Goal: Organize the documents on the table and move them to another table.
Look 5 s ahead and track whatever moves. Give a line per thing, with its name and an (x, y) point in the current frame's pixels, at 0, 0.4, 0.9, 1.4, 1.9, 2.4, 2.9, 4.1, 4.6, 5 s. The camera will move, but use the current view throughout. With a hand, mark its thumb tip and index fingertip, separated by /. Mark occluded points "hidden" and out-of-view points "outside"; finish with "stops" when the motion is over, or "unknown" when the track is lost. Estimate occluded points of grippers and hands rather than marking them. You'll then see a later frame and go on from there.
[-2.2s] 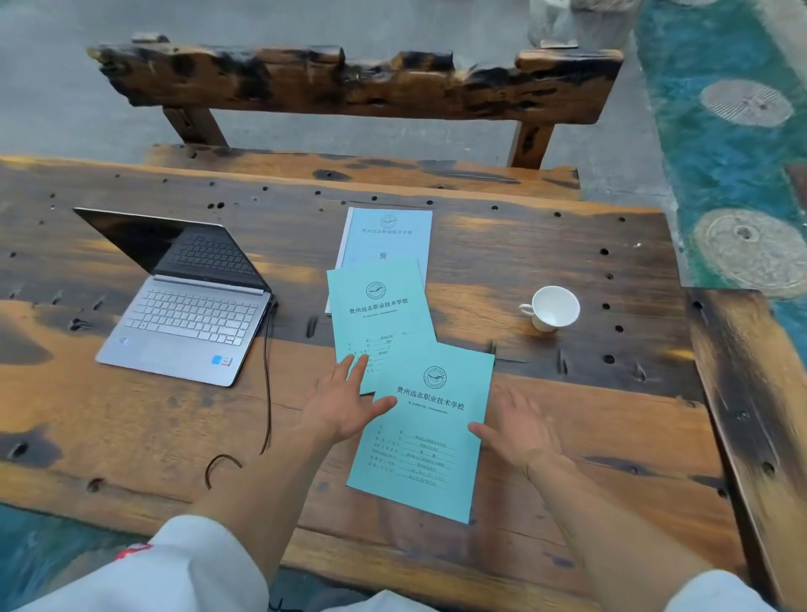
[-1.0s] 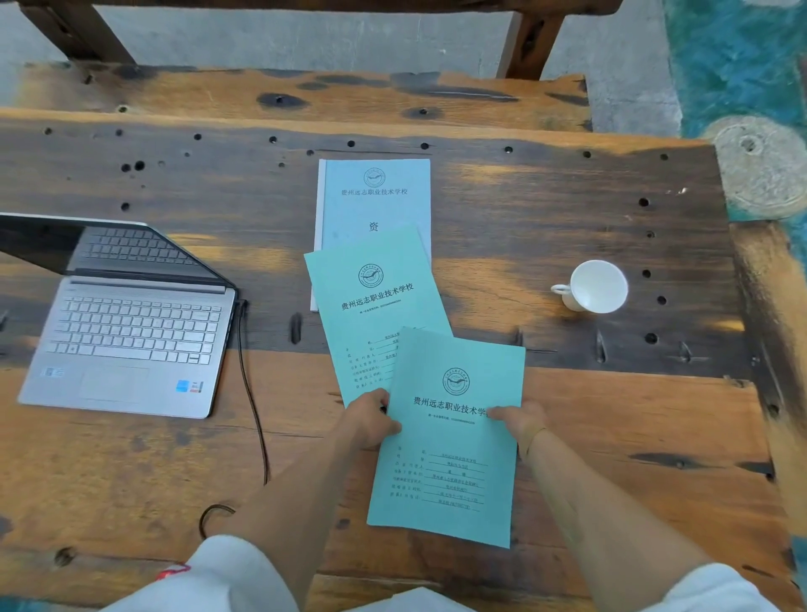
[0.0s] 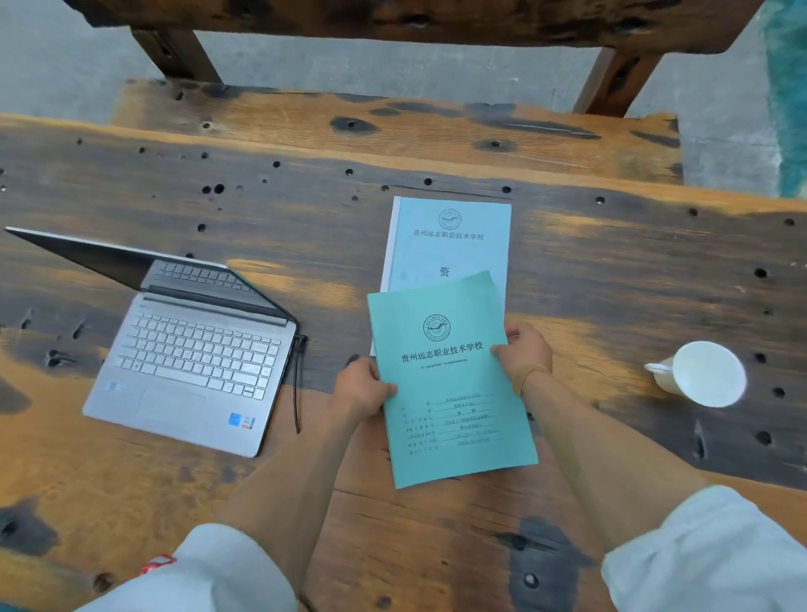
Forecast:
teal booklet: (448, 379) (446, 380) (446, 368) (444, 309) (444, 290) (448, 325) (462, 427) outside outside outside
teal booklet: hidden hidden hidden hidden hidden hidden hidden (497, 538) (499, 572) (506, 593)
light blue booklet: (444, 256) (444, 256) (444, 256) (444, 256) (416, 274) (390, 290) (476, 296) (503, 577) outside outside
left hand: (387, 388)/(378, 383) (393, 378)/(389, 370) (393, 356)/(387, 353) (397, 289)/(383, 290) (407, 273)/(386, 264) (414, 309)/(398, 301) (409, 414)/(400, 381) outside/(433, 591) outside outside
right hand: (498, 348)/(499, 334) (491, 351)/(503, 342) (490, 345)/(503, 344) (492, 290)/(505, 289) (476, 274)/(505, 281) (472, 312)/(493, 320) (506, 431)/(509, 414) outside outside outside

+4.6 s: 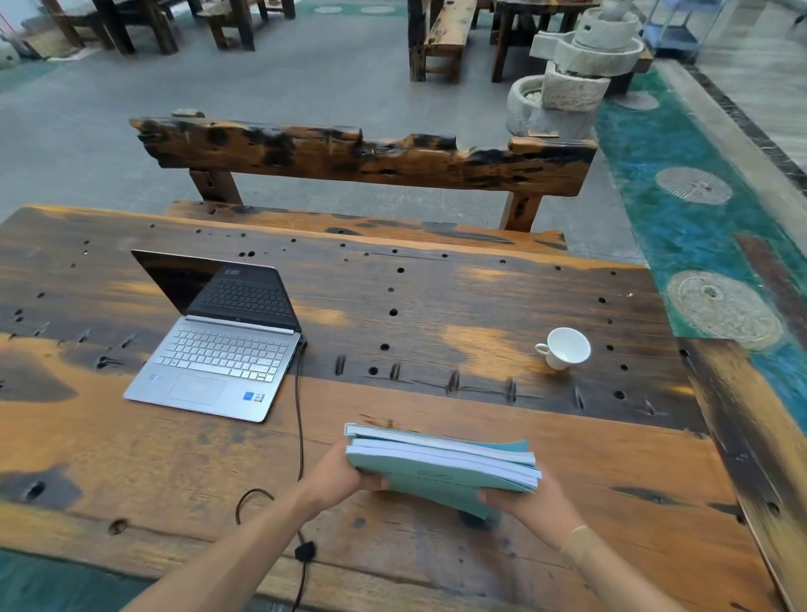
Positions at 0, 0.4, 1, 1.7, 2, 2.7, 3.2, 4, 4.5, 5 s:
teal booklet: (439, 481) (439, 482) (442, 485) (444, 475) (449, 536) outside outside outside outside outside
left hand: (387, 485)/(395, 441) (386, 494)/(396, 449) (384, 482)/(385, 454) (381, 501)/(388, 467) (387, 570)/(378, 538) outside outside outside outside outside
right hand: (482, 502)/(483, 468) (486, 513)/(489, 466) (488, 498)/(490, 467) (496, 492)/(490, 465) (502, 521)/(492, 500) outside outside outside outside outside

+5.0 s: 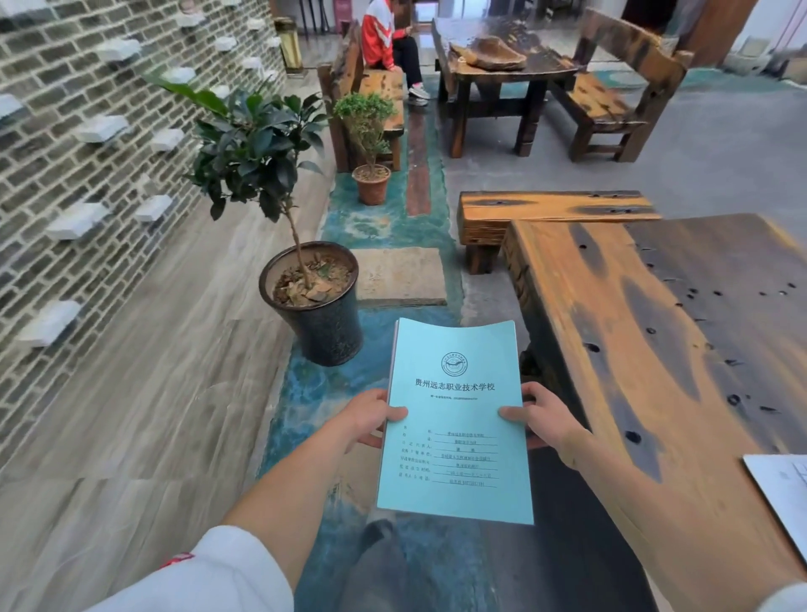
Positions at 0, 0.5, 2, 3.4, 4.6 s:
teal booklet: (455, 419) (449, 316) (565, 207) (583, 237) (582, 242)
left hand: (403, 407)/(403, 400) (409, 304)/(408, 303) (543, 192)/(540, 191) (573, 220)/(575, 222) (586, 227)/(584, 231)
right hand: (498, 404)/(508, 394) (483, 310)/(491, 307) (597, 209)/(605, 209) (595, 250)/(606, 255) (607, 253)/(608, 257)

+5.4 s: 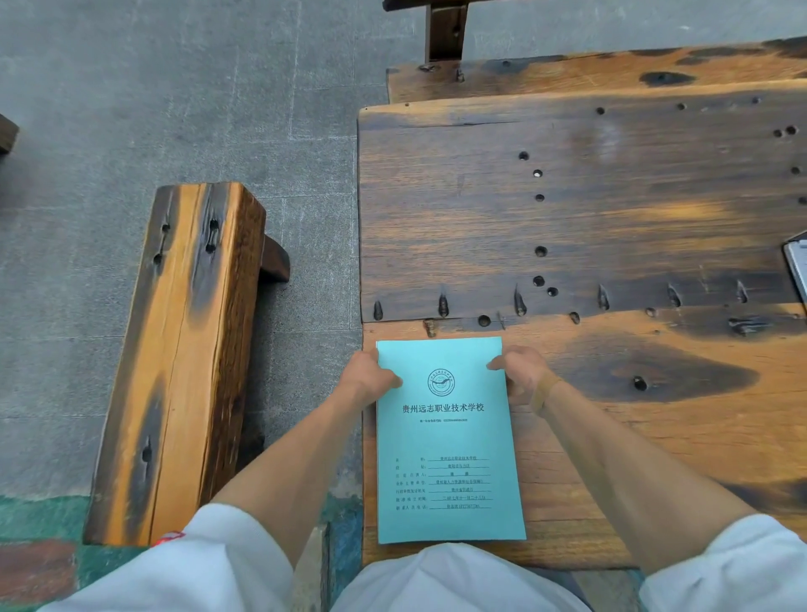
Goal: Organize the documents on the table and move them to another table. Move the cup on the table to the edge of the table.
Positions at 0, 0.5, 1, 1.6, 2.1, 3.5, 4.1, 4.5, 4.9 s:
teal booklet: (448, 437) (446, 459) (448, 480) (451, 479) (446, 478) (571, 595) hidden hidden hidden
left hand: (398, 382)/(386, 370) (397, 464)/(393, 424) (397, 567)/(388, 484) (387, 545)/(386, 494) (378, 535)/(386, 494) outside outside outside outside
right hand: (493, 366)/(488, 360) (498, 437)/(485, 423) (523, 524)/(511, 519) (526, 531)/(510, 508) (520, 538)/(504, 503) outside outside outside outside

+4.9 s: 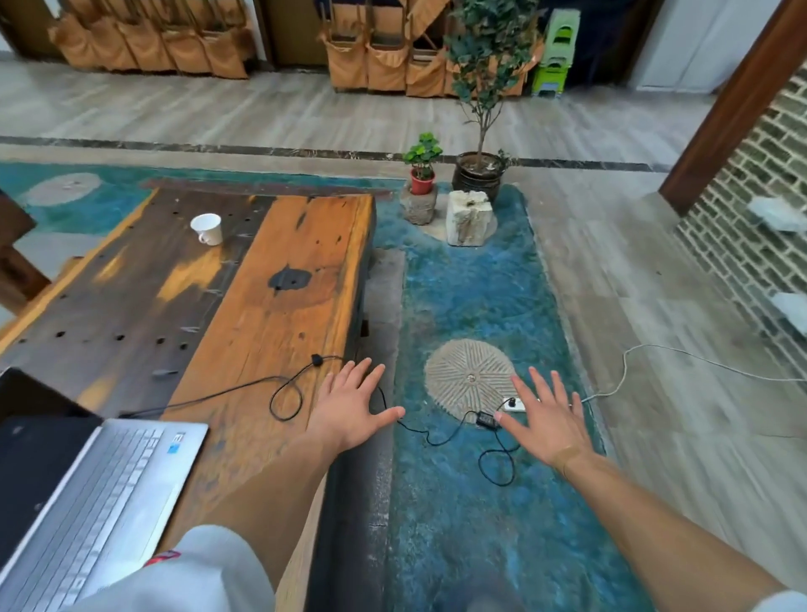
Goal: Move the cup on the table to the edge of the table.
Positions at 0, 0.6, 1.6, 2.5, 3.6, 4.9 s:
left hand: (403, 407)/(380, 362) (467, 287)/(441, 269) (407, 200)/(389, 191) (340, 171)/(315, 172) (277, 196)/(249, 209) (204, 240)/(201, 246)
right hand: (497, 410)/(515, 372) (532, 289)/(539, 267) (454, 192)/(457, 178) (370, 153)/(362, 144) (284, 172)/(265, 169) (222, 228)/(201, 225)

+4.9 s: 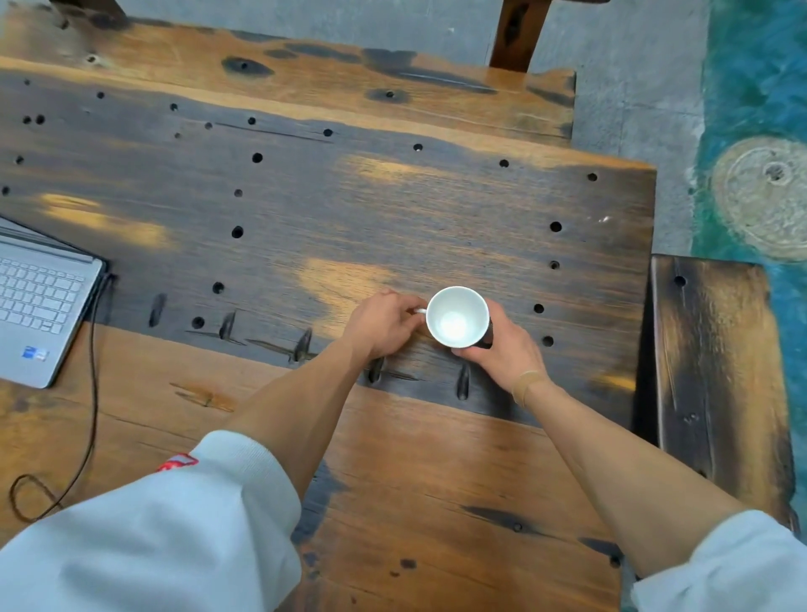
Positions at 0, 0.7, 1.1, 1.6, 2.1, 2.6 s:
white cup: (456, 318) (497, 405) (556, 553) outside outside outside
left hand: (424, 315)/(428, 304) (455, 399)/(462, 388) (506, 544)/(511, 526) outside outside outside
right hand: (453, 349)/(475, 300) (493, 449)/(521, 385) outside/(580, 534) outside outside outside

